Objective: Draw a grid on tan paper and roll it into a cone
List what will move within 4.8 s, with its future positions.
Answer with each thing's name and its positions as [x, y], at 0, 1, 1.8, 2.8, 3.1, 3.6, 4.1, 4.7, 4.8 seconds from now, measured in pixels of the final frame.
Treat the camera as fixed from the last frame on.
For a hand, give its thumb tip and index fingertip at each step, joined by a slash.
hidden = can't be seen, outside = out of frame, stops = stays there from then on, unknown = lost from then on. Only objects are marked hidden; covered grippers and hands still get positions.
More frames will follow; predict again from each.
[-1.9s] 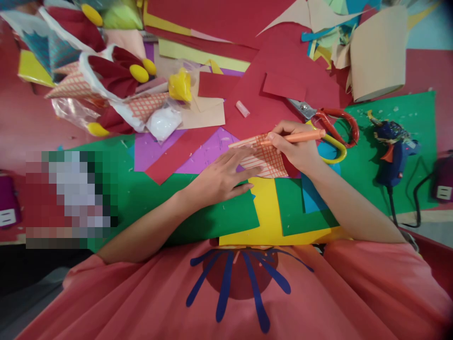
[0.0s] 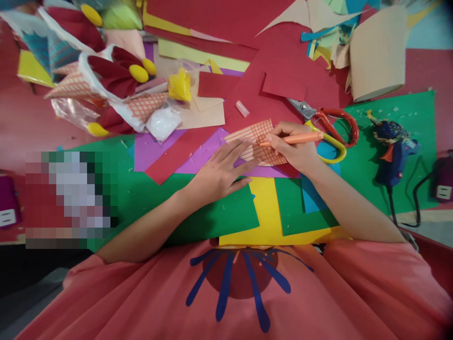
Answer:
tan paper with orange grid: [256, 144] [255, 143] [256, 143] [255, 143] [255, 143] [256, 143] [264, 160] stops
left hand: [250, 179]/[259, 161] [249, 179]/[261, 162] [248, 178]/[260, 164] [248, 178]/[259, 164] [248, 178]/[259, 165] [247, 177]/[260, 164] [250, 186]/[262, 173] stops
right hand: [263, 136]/[269, 146] [265, 137]/[272, 149] [268, 144]/[279, 153] [268, 145]/[279, 153] [270, 149]/[278, 158] [272, 145]/[279, 154] [268, 131]/[270, 141] stops

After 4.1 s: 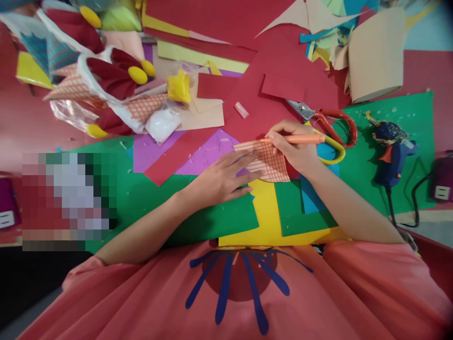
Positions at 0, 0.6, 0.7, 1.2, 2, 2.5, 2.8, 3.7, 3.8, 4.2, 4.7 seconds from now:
tan paper with orange grid: [263, 161] [263, 160] [263, 160] [263, 160] [263, 157] [259, 150] [259, 150] [258, 147] [258, 147] [258, 147] [257, 143]
right hand: [267, 132]/[269, 142] [269, 137]/[271, 146] [268, 135]/[270, 144] [270, 133]/[272, 144] [272, 134]/[275, 146] [263, 137]/[263, 144] [264, 140]/[268, 149] stops

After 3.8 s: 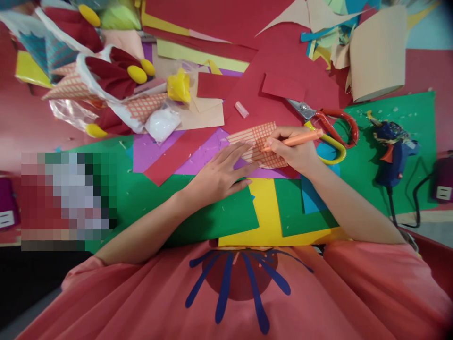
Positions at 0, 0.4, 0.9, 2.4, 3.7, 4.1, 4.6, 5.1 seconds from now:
tan paper with orange grid: [258, 147] [258, 147] [257, 143] [257, 144] [265, 162] stops
right hand: [266, 141]/[269, 152] [264, 141]/[268, 151] [265, 140]/[270, 150] [267, 147]/[279, 158] [265, 135]/[270, 146] [261, 137]/[267, 147] [264, 137]/[272, 148] [268, 135]/[274, 149]

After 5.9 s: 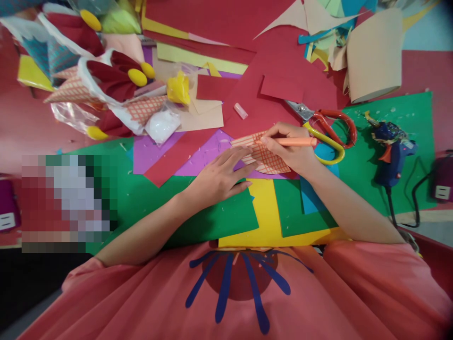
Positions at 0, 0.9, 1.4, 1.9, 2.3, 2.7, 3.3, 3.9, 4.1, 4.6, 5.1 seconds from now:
tan paper with orange grid: [263, 154] [261, 150] [262, 150] [261, 150] [261, 148] [260, 145] stops
right hand: [261, 140]/[264, 144] [262, 142]/[261, 141] [267, 136]/[269, 144] [265, 138]/[269, 144] [271, 133]/[275, 145] [265, 138]/[270, 147] [271, 135]/[274, 147] [270, 142]/[277, 152] [270, 138]/[272, 149] [269, 143]/[274, 155] [270, 144]/[276, 156]

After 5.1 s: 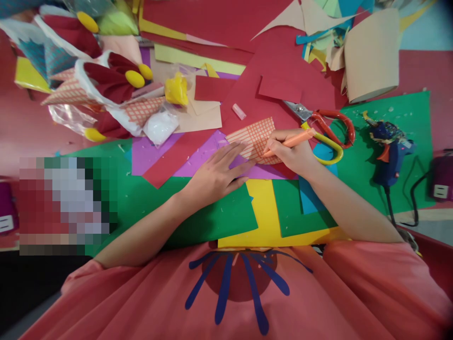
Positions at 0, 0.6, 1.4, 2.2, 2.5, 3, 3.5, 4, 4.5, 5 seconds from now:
tan paper with orange grid: [258, 144] [258, 144] [266, 158] [266, 158] [266, 157] [262, 148] stops
left hand: [245, 177]/[256, 163] [245, 177]/[256, 162] [249, 187]/[256, 172] [249, 187]/[255, 172] [250, 187]/[256, 172] [246, 178]/[256, 161] [246, 178]/[256, 161] [245, 176]/[255, 159] [245, 176]/[257, 158] [245, 177]/[256, 162]
right hand: [269, 145]/[274, 156] [269, 149]/[276, 161] [265, 132]/[265, 144] [264, 135]/[266, 146] [268, 139]/[272, 151] [264, 136]/[263, 144] [267, 137]/[271, 151] [264, 136]/[266, 148] [267, 141]/[271, 153] [267, 145]/[270, 156]

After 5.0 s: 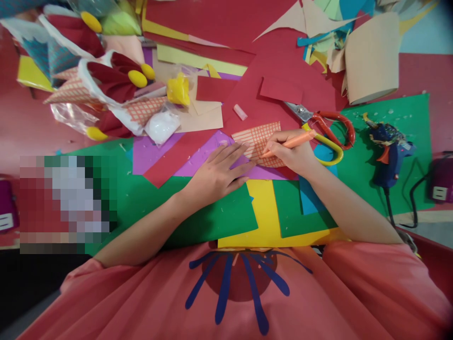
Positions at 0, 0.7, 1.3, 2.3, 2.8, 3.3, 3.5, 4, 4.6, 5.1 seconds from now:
tan paper with orange grid: [263, 146] [263, 146] [263, 145] [268, 157] [268, 157] [268, 157] [268, 157] [268, 157] [268, 157] [266, 150]
left hand: [246, 177]/[257, 162] [246, 177]/[257, 163] [246, 177]/[257, 162] [250, 187]/[256, 171] [250, 186]/[257, 171] [249, 184]/[257, 171] [249, 185]/[257, 171] [250, 185]/[255, 170] [249, 185]/[256, 171] [248, 181]/[257, 164]
right hand: [268, 145]/[271, 156] [268, 147]/[276, 159] [270, 151]/[273, 163] [272, 130]/[267, 143] [269, 131]/[268, 143] [269, 132]/[267, 143] [268, 132]/[267, 143] [264, 135]/[263, 143] [265, 135]/[264, 145] [271, 134]/[268, 144]

